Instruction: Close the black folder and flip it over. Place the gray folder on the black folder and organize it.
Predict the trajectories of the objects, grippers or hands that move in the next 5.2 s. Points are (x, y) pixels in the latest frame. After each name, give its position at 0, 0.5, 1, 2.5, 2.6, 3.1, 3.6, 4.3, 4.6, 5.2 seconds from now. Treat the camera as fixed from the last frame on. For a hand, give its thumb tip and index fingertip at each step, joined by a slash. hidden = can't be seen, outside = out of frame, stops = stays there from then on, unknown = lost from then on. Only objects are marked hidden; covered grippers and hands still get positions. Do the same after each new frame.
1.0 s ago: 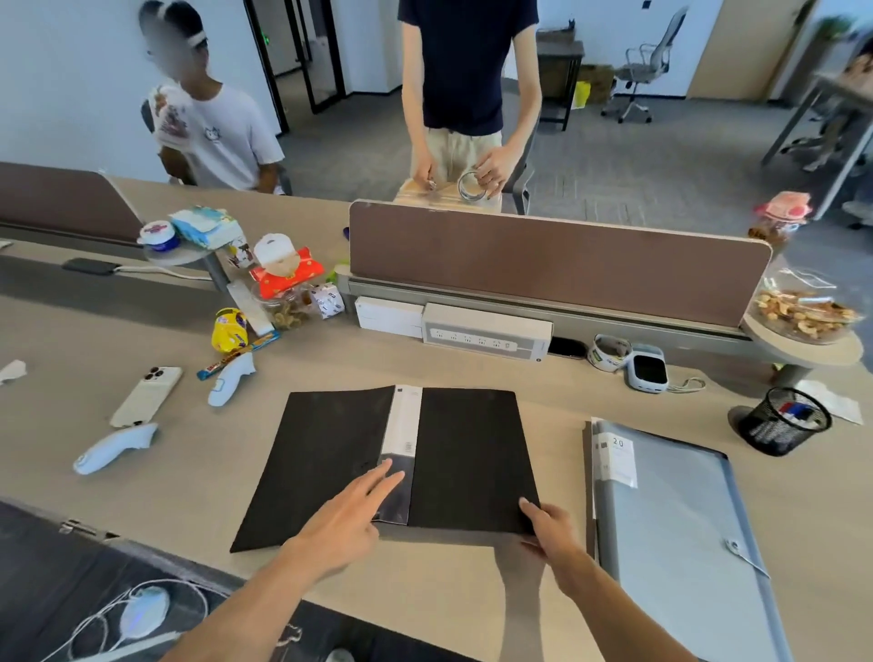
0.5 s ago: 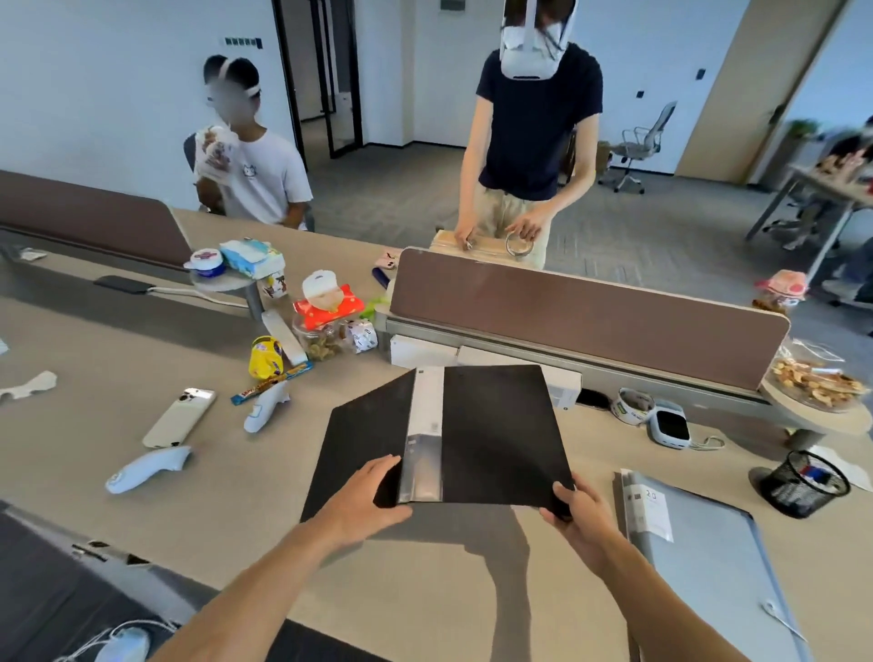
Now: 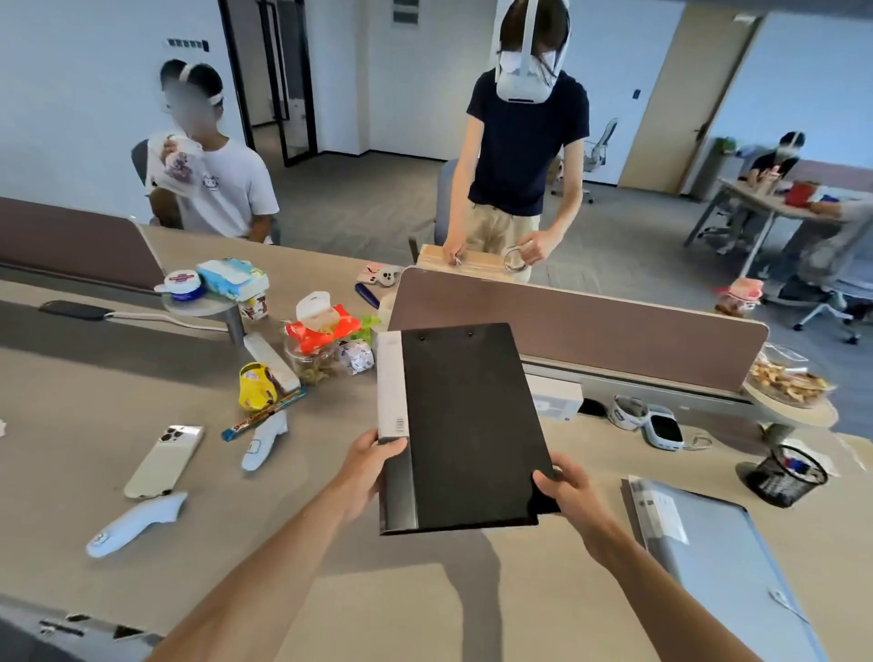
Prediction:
black folder: (461, 427) (461, 491) (465, 506) (485, 460) (492, 425) (550, 477) (586, 538) (599, 490) (599, 490) (610, 603)
gray folder with white label: (720, 573) (720, 573) (720, 573) (720, 573) (720, 573) (720, 573) (723, 599) (683, 549) (580, 515) (588, 517)
left hand: (406, 444)/(406, 435) (406, 501)/(401, 489) (427, 494)/(415, 487) (428, 470)/(424, 449) (433, 445)/(433, 425) (504, 466)/(497, 456) (561, 531)/(542, 500) (660, 509)/(642, 499) (554, 482)/(543, 476) (571, 485)/(557, 488)
right hand: (536, 475)/(524, 459) (524, 528)/(513, 519) (501, 522)/(504, 510) (549, 483)/(536, 479) (557, 444)/(545, 453) (599, 498)/(607, 472) (747, 560)/(771, 559) (735, 516)/(733, 525) (632, 517)/(635, 509) (624, 516)/(640, 525)

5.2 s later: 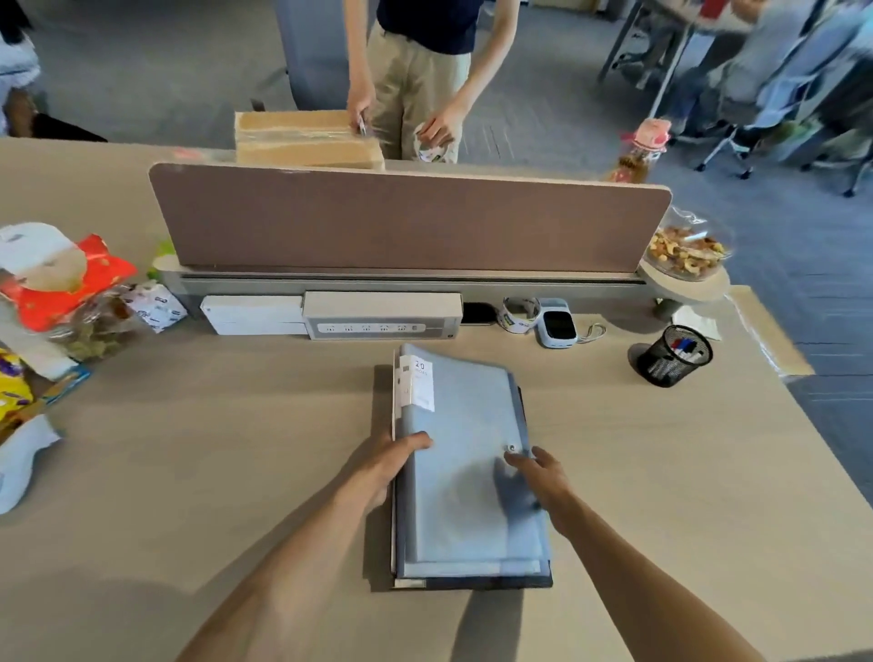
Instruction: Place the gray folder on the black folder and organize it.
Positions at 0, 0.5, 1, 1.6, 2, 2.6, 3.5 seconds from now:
black folder: (477, 583) (587, 287) (526, 323) (524, 301) (545, 331) hidden hidden
gray folder with white label: (467, 461) (509, 394) (527, 394) (513, 393) (534, 399) (619, 425) (627, 415)
left hand: (436, 444)/(427, 441) (461, 400)/(438, 349) (475, 392)/(430, 340) (464, 421)/(429, 358) (478, 413)/(450, 364) (594, 423)/(544, 407) (601, 415)/(555, 401)
right hand: (504, 455)/(525, 452) (554, 386)/(573, 376) (562, 393)/(585, 356) (544, 403)/(565, 377) (564, 417)/(592, 397) (636, 429)/(648, 427) (647, 413)/(672, 405)

